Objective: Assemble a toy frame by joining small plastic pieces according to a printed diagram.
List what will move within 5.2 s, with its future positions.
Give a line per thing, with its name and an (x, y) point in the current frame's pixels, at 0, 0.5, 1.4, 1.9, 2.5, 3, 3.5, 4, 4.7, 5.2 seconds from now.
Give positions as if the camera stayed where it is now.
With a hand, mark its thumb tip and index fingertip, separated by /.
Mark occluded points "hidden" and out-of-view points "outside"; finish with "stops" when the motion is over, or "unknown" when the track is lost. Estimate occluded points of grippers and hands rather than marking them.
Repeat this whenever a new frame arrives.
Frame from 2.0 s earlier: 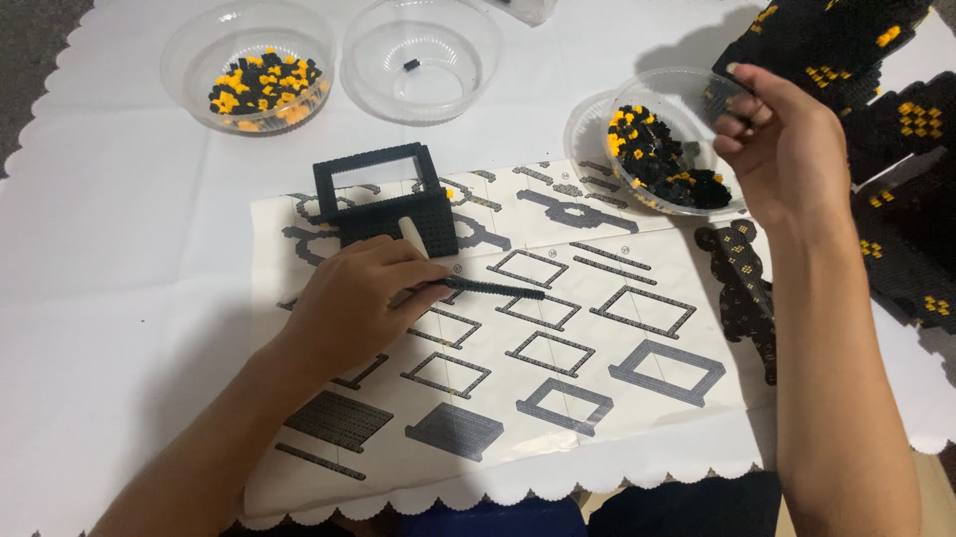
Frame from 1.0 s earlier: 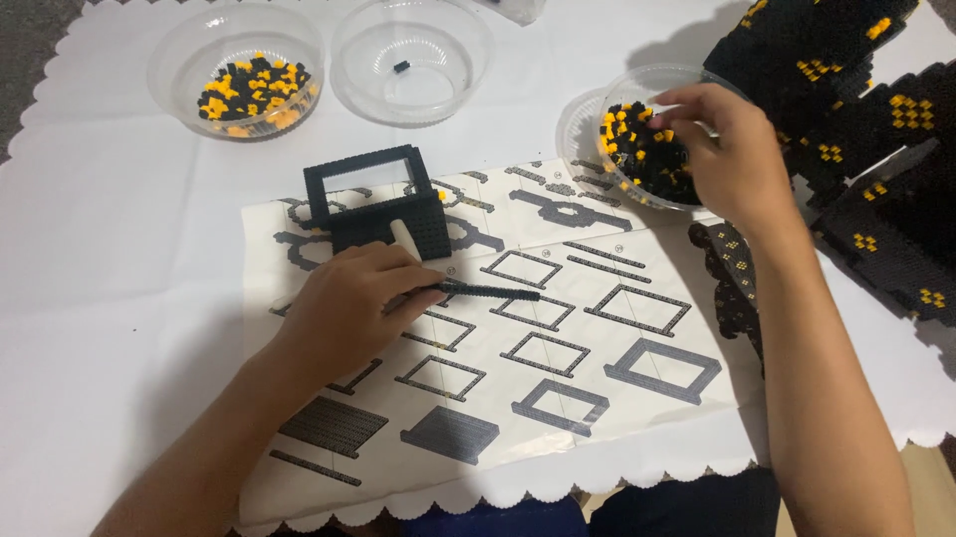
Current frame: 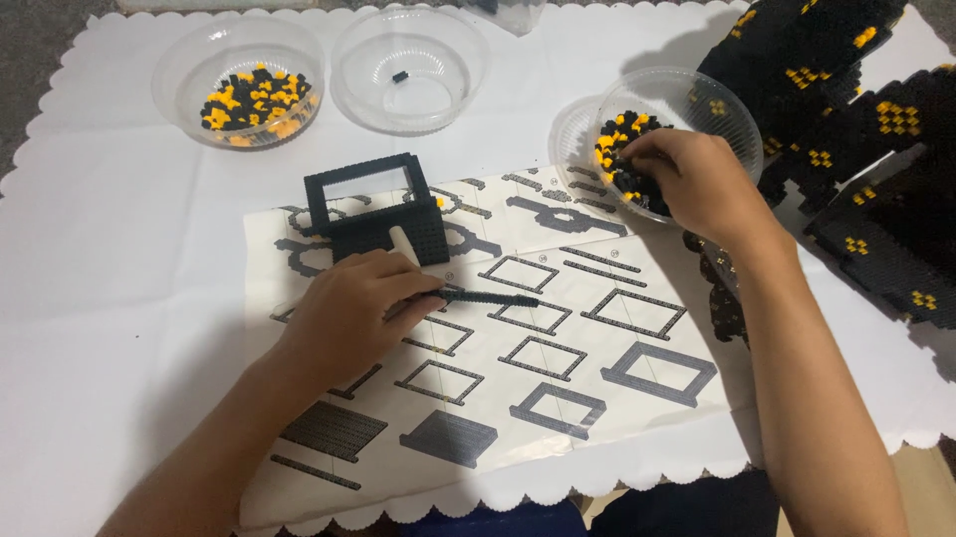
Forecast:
long black brick strip: (481, 297) (481, 297) (483, 298) (483, 299) (481, 300) (481, 299) (480, 299) (481, 299) (469, 316) (469, 316)
left hand: (433, 299)/(439, 282) (434, 298)/(439, 284) (438, 305)/(438, 287) (437, 305)/(439, 286) (435, 304)/(439, 286) (433, 303)/(438, 287) (434, 304)/(438, 286) (434, 305)/(438, 287) (460, 288)/(448, 277) (410, 257)/(404, 252)
right hand: (643, 161)/(624, 153) (638, 162)/(616, 149) (643, 155)/(619, 160) (638, 174)/(610, 144) (639, 140)/(628, 120) (665, 171)/(623, 124) (669, 164)/(632, 126) (654, 146)/(644, 114) (464, 276)/(442, 233) (472, 282)/(459, 290)

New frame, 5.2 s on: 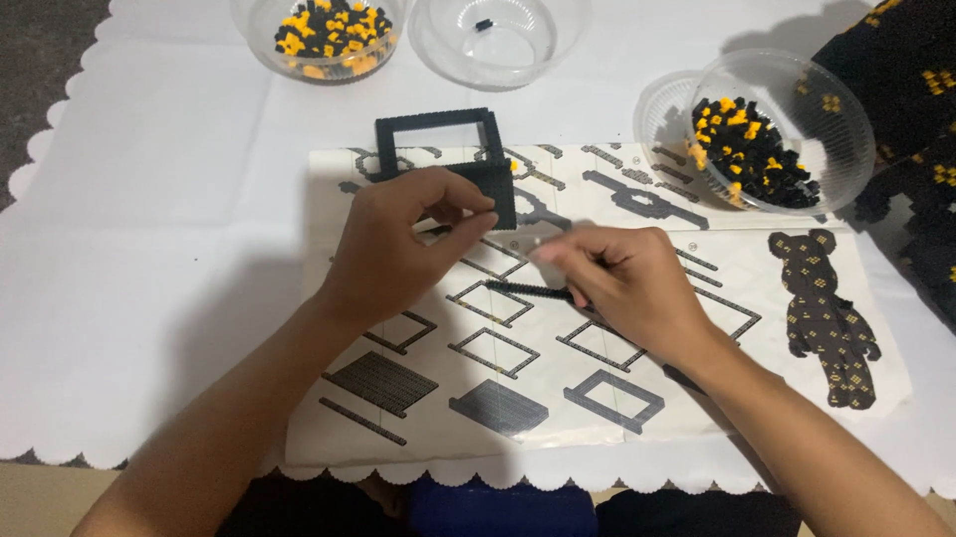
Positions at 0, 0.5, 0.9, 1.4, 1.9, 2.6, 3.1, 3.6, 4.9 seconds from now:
long black brick strip: (541, 291) (546, 291) (554, 281) (554, 273) (550, 266) (562, 253) (570, 242) stops
left hand: (491, 219)/(486, 212) (483, 228)/(483, 213) (495, 269)/(500, 257) (486, 283)/(490, 257) (480, 276)/(489, 257) (490, 250)/(492, 216) (506, 251)/(498, 212) (510, 253)/(502, 214) (515, 253)/(512, 220)
right hand: (549, 255)/(530, 262) (519, 299)/(511, 278) (538, 271)/(526, 260) (539, 278)/(522, 261) (531, 271)/(518, 255) (545, 257)/(536, 230) (553, 237)/(544, 215) (556, 241)/(550, 212) (562, 243)/(555, 209)

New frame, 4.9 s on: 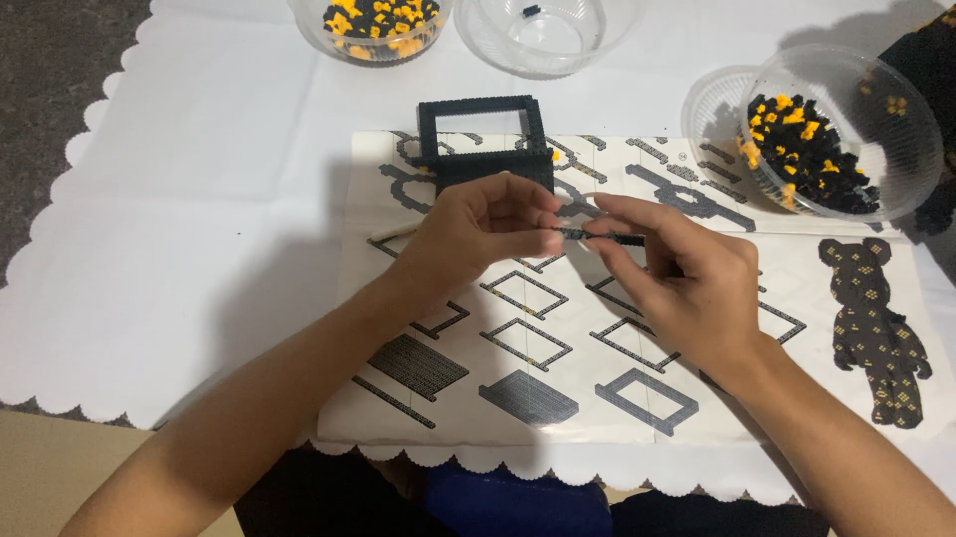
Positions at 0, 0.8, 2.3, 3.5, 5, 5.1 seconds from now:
small white mallet: (391, 236) (391, 236) (391, 236) (391, 236) (559, 228) (530, 255)
long black brick strip: (621, 239) (602, 258) (630, 243) (618, 252) (552, 257) (556, 258)
left hand: (556, 247)/(555, 213) (585, 249)/(602, 234) (559, 219)/(571, 196) (561, 223)/(566, 230) (518, 251)/(553, 225) (493, 271)/(524, 252)
right hand: (605, 239)/(603, 203) (690, 169)/(562, 187) (600, 242)/(603, 197) (585, 246)/(593, 205) (590, 275)/(580, 247) (591, 273)/(579, 247)

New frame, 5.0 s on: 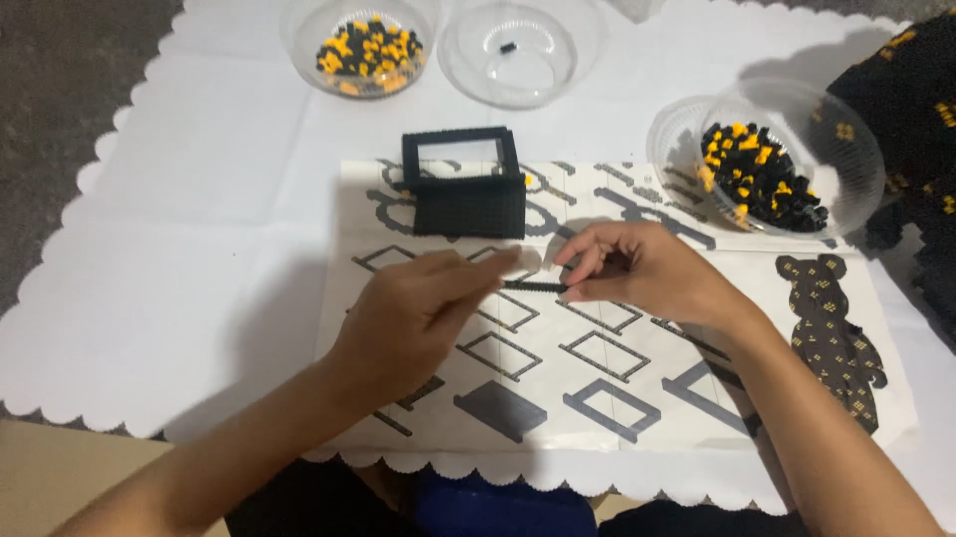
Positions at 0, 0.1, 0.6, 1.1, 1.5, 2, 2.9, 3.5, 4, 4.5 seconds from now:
small white mallet: (523, 261) (504, 285) (514, 257) (542, 285) (549, 278) (600, 253) (594, 275) (482, 257) (368, 210) (283, 208)
long black brick strip: (526, 285) (530, 286) (531, 287) (527, 281) (522, 278) (568, 287) (540, 279) (548, 278) (538, 275) (536, 180)
left hand: (486, 282)/(520, 257) (468, 300)/(499, 281) (476, 283)/(506, 242) (502, 301)/(516, 287) (510, 295)/(534, 271) (554, 277)/(585, 240) (551, 301)/(568, 278) (449, 291)/(470, 246) (352, 236)/(367, 216) (484, 174)/(494, 160)
right hand: (562, 303)/(553, 276) (563, 300)/(552, 275) (564, 306)/(559, 278) (565, 300)/(558, 274) (563, 298)/(553, 268) (614, 296)/(593, 259) (611, 298)/(587, 249) (609, 296)/(587, 257) (590, 300)/(582, 275) (574, 216)/(572, 179)

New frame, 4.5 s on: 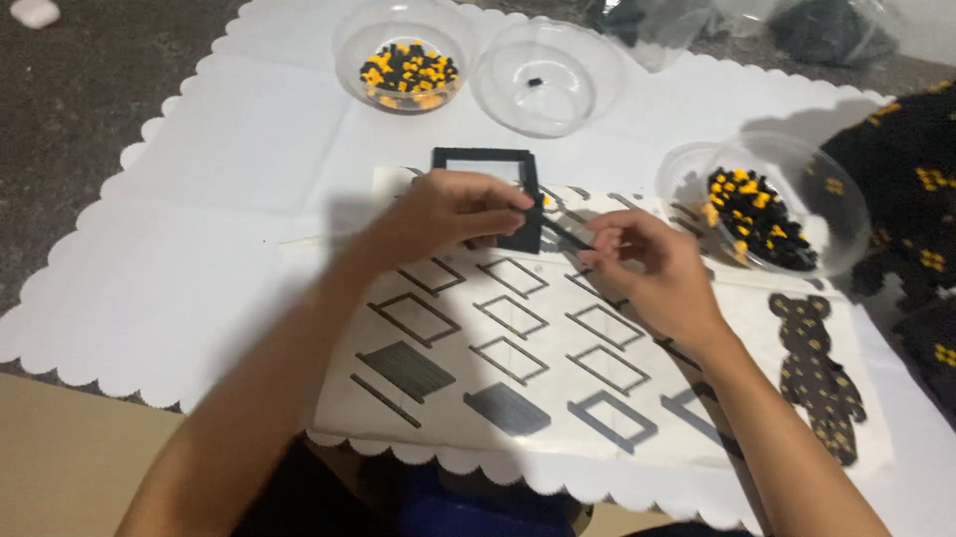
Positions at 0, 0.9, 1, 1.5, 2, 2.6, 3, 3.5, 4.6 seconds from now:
long black brick strip: (559, 230) (519, 214) (517, 214) (464, 177) (443, 166) (441, 160) (446, 165) (456, 174) (454, 165)
thin black rectangular brick frame: (484, 169) (484, 169) (484, 169) (484, 169) (490, 179) (507, 164) (493, 179) (499, 185) (550, 182)
left hand: (516, 222)/(524, 210) (546, 239)/(550, 222) (549, 244)/(554, 225) (506, 193)/(509, 181) (479, 197)/(485, 194) (487, 190)/(485, 186) (483, 195)/(482, 190) (483, 209)/(485, 203) (498, 195)/(500, 189)
right hand: (588, 265)/(589, 231) (571, 257)/(584, 235) (567, 258)/(581, 238) (587, 247)/(594, 229) (593, 242)/(593, 232) (584, 246)/(587, 227) (542, 280)/(544, 237) (537, 291)/(531, 248) (591, 250)/(587, 233)

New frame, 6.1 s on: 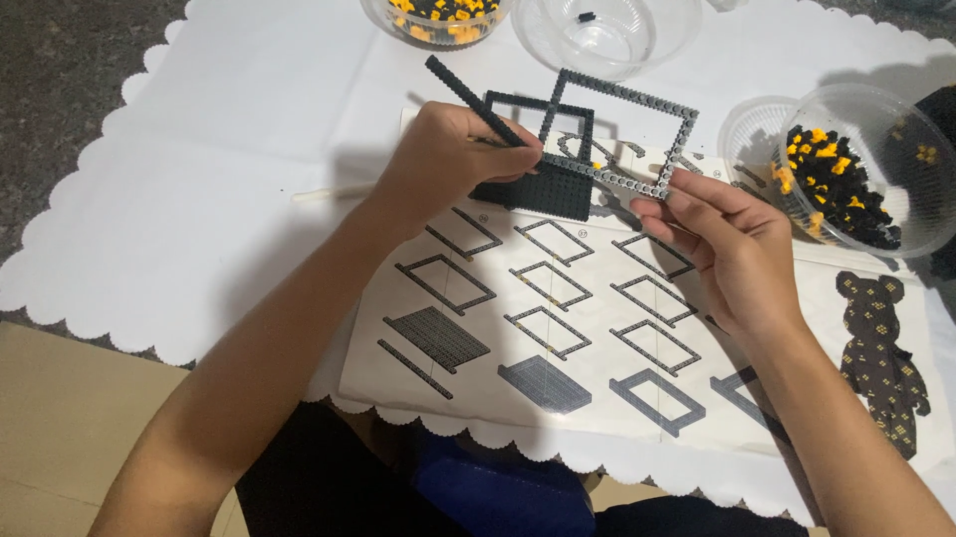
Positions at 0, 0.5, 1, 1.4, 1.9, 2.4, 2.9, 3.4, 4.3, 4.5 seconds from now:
long black brick strip: (476, 103) (476, 103) (478, 102) (486, 104) (480, 98) (486, 84) (487, 87) (484, 87) (477, 86) (476, 87)
thin black rectangular brick frame: (617, 133) (621, 130) (622, 131) (636, 127) (635, 127) (631, 128) (620, 129) stops
left hand: (538, 157)/(538, 157) (535, 159)/(540, 161) (537, 160)/(541, 156) (532, 144)/(532, 149) (519, 139)/(525, 146) (505, 149)/(503, 145) (537, 162)/(496, 144) (531, 164)/(490, 144) (528, 160)/(482, 139) (528, 160)/(481, 139)
right hand: (675, 199)/(668, 181) (693, 200)/(676, 181) (685, 199)/(676, 176) (693, 193)/(695, 170) (694, 191)/(696, 171) (688, 193)/(690, 170) (681, 202)/(680, 172) (699, 207)/(684, 179) (683, 201)/(685, 177) (682, 205)/(684, 179)

